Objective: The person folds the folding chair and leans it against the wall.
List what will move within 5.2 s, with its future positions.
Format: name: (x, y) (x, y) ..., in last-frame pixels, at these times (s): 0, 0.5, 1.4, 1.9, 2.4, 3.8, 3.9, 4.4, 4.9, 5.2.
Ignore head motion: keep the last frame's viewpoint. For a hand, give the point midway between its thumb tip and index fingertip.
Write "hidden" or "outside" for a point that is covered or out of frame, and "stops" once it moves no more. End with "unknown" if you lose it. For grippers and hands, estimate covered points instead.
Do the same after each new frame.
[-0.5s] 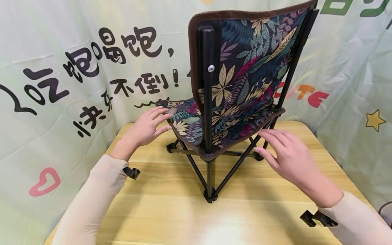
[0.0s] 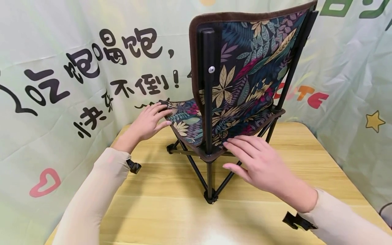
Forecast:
leaf-print folding chair: (233, 107) (233, 107) (235, 109) (234, 111) (235, 113) (243, 109) (244, 109) (238, 108) (231, 107) (230, 107)
left hand: (174, 117) (173, 117) (170, 124) (170, 132) (176, 141) (180, 143) (182, 146) (186, 155) (191, 161) (187, 151)
right hand: (228, 156) (213, 159) (224, 157) (240, 159) (261, 157) (285, 140) (287, 138) (288, 130) (289, 126) (279, 124)

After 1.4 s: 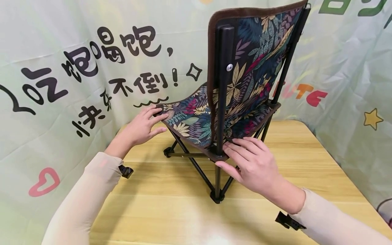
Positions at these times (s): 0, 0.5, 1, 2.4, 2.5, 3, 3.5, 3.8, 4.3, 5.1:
leaf-print folding chair: (234, 107) (233, 110) (234, 111) (242, 108) (243, 108) (237, 106) (230, 105) stops
left hand: (169, 123) (169, 131) (175, 140) (179, 142) (181, 144) (185, 154) (190, 160) (186, 149) (178, 128) (172, 115)
right hand: (223, 155) (239, 157) (260, 155) (284, 138) (286, 136) (287, 128) (288, 124) (278, 122) (208, 151) (173, 159)

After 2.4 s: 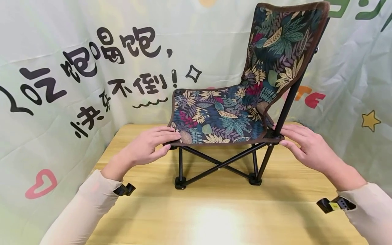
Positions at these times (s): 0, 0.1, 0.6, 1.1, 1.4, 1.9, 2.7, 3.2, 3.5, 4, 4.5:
leaf-print folding chair: (242, 109) (243, 109) (237, 108) (230, 106) (229, 106) (229, 106) (231, 106) (223, 105) (215, 102) (203, 96) (195, 92)
left hand: (179, 143) (181, 145) (185, 155) (191, 161) (186, 150) (178, 129) (172, 116) (169, 117) (166, 116) (158, 114) (156, 104)
right hand: (284, 139) (286, 138) (286, 130) (287, 125) (278, 124) (208, 152) (173, 160) (171, 153) (167, 150) (164, 146) (160, 140)

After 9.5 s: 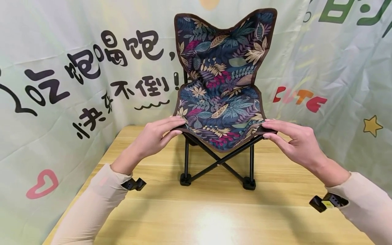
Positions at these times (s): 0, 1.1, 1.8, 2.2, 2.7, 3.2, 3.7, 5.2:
left hand: (186, 128) (195, 120) (206, 114) (214, 111) (221, 108) (222, 106) (220, 109) (193, 129)
right hand: (269, 132) (264, 121) (258, 113) (251, 111) (239, 107) (231, 106) (234, 109) (253, 125)

